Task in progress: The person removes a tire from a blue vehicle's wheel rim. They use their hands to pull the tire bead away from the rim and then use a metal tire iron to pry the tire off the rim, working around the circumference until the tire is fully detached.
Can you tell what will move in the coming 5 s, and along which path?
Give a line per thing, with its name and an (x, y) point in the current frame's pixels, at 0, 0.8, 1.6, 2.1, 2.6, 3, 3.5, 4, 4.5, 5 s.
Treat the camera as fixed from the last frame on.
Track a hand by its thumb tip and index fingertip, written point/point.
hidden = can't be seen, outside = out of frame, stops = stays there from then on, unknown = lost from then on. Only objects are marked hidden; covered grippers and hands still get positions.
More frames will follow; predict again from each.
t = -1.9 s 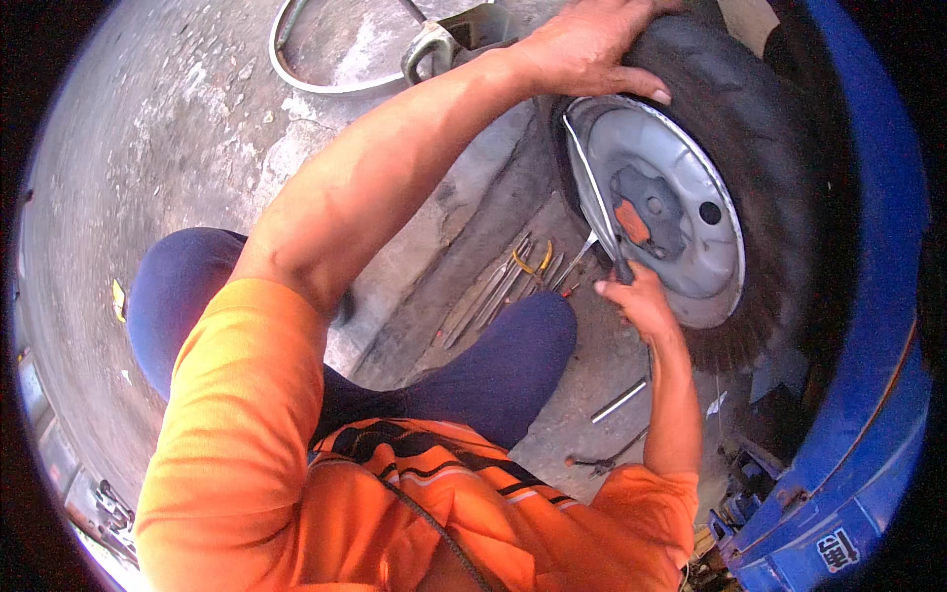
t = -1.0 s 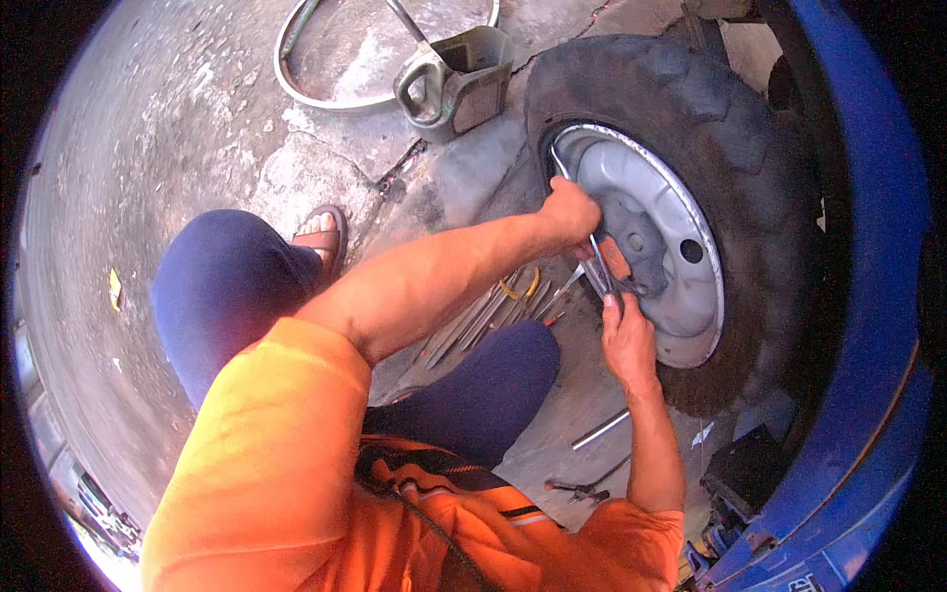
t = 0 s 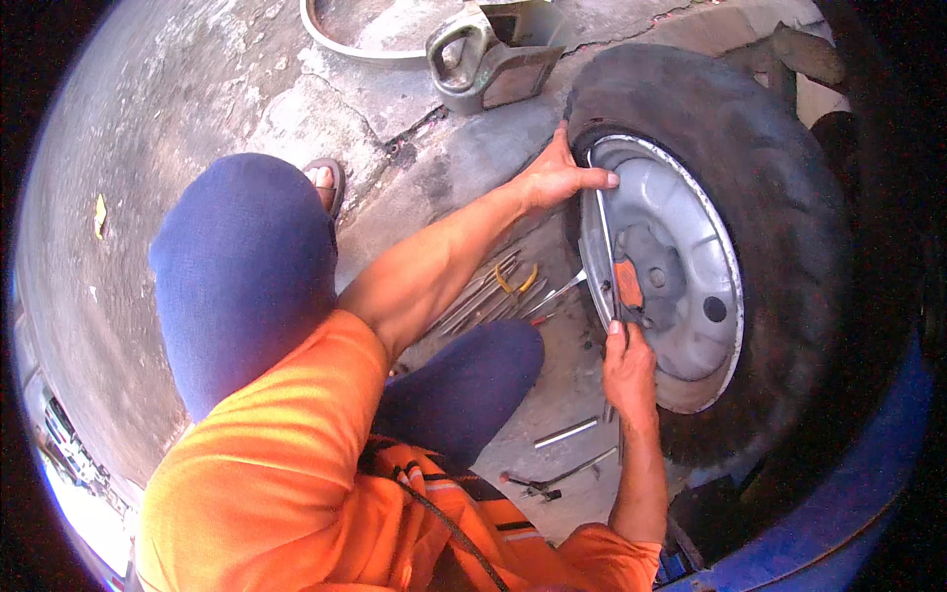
black rubber tire: (755, 185) (764, 207) (770, 247) (771, 251) (770, 255) (770, 256) (771, 255) (769, 254) (768, 250) (765, 230)
metal tire iron with red and black handle: (608, 249) (605, 275) (612, 291) (611, 291) (612, 290) (613, 293) (614, 292) (602, 269) (541, 255) (509, 221)
left hand: (610, 182)/(568, 122) (566, 171)/(559, 148) (572, 202)/(579, 191) (572, 203)/(576, 193) (564, 201)/(571, 192) (569, 204)/(573, 194) (567, 203)/(574, 195) (567, 203)/(572, 193) (600, 152)/(575, 55) (591, 135)/(596, 47)
right hand: (613, 326)/(616, 332) (617, 352)/(636, 346) (618, 350)/(637, 351) (618, 348)/(639, 354) (619, 349)/(641, 354) (618, 347)/(641, 356) (623, 356)/(648, 335) (617, 323)/(631, 301) (497, 297)/(510, 289) (446, 229)/(469, 244)

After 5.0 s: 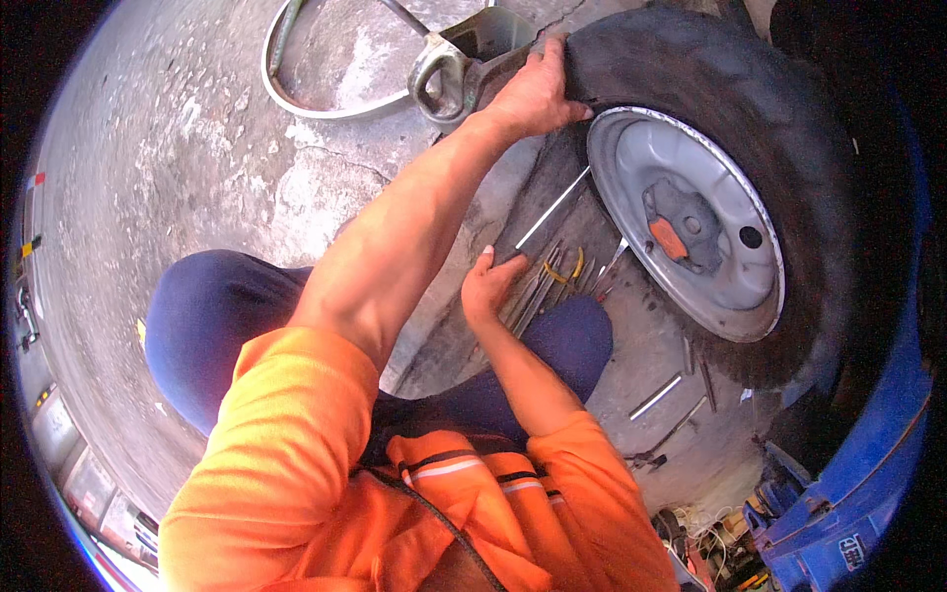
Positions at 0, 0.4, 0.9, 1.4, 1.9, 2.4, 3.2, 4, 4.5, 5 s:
black rubber tire: (769, 148) (762, 136) (779, 132) (803, 177) (783, 140) (765, 135) (826, 269) (787, 307) (722, 376) (793, 362)
metal tire iron with red and black handle: (542, 219) (547, 222) (541, 212) (554, 169) (571, 111) (511, 10) (637, 338) (555, 405) (567, 399) (664, 414)
left hand: (586, 117)/(557, 33) (591, 125)/(542, 58) (594, 109)/(558, 63) (721, 126)/(737, 54) (575, 117)/(561, 95) (589, 72)/(575, 64) (707, 317)/(732, 271) (794, 229)/(856, 132) (799, 233)/(862, 147) (785, 306)/(852, 287)
right hand: (488, 246)/(513, 252) (487, 242)/(512, 249) (470, 226)/(499, 225) (463, 214)/(473, 184) (766, 234)/(818, 227) (765, 243)/(826, 246) (561, 391)/(560, 379) (531, 407)/(534, 406) (540, 404)/(547, 404) (643, 411)/(643, 411)

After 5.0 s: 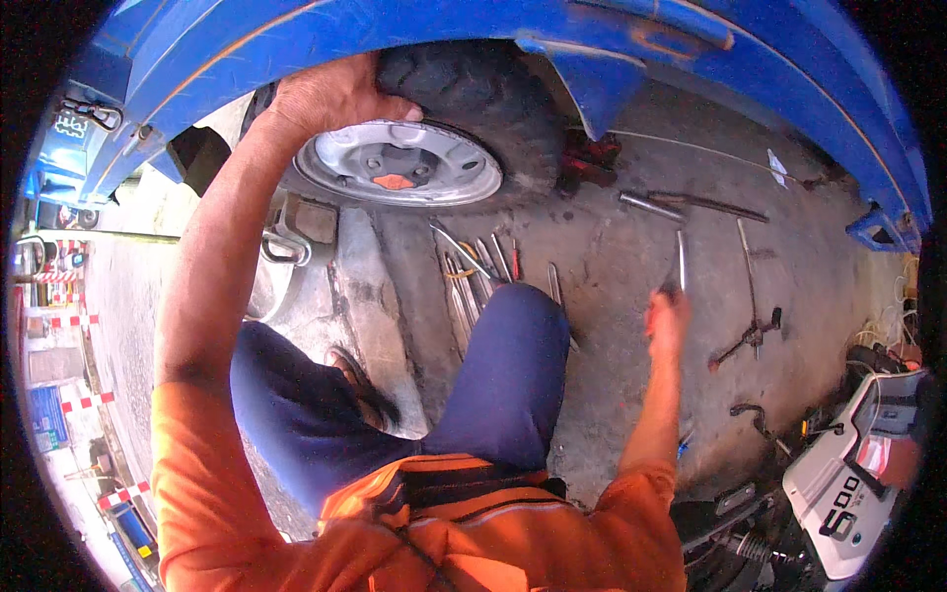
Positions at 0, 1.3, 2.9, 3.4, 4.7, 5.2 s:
black rubber tire: (451, 96) (435, 84) (462, 57) (453, 68) (448, 47) (448, 47)
metal tire iron with red and black handle: (679, 274) (726, 287) (563, 235) (562, 241) (561, 302) (561, 302)
left hand: (407, 104)/(404, 25) (315, 106)/(287, 54) (541, 154)/(544, 118) (352, 87)/(307, 37) (373, 190)/(384, 195) (392, 180)/(400, 182)
right hand: (655, 293)/(659, 294) (704, 248)/(701, 250) (649, 259)/(657, 255) (624, 245)/(628, 241) (658, 298)/(662, 297) (572, 260)/(576, 247)

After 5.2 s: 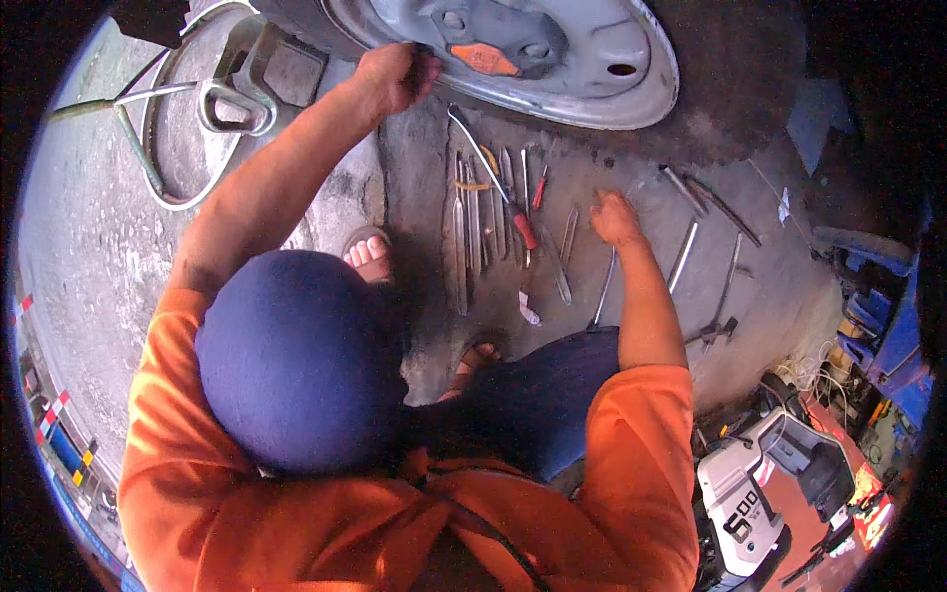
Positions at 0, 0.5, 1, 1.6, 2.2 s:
left hand: (418, 44)/(430, 51) (425, 52)/(427, 66) (422, 51)/(439, 64) (450, 110)/(446, 106) (430, 132)/(434, 125)
right hand: (589, 207)/(594, 192) (574, 174)/(583, 161) (566, 177)/(577, 173) (463, 105)/(458, 105) (540, 183)/(546, 190)

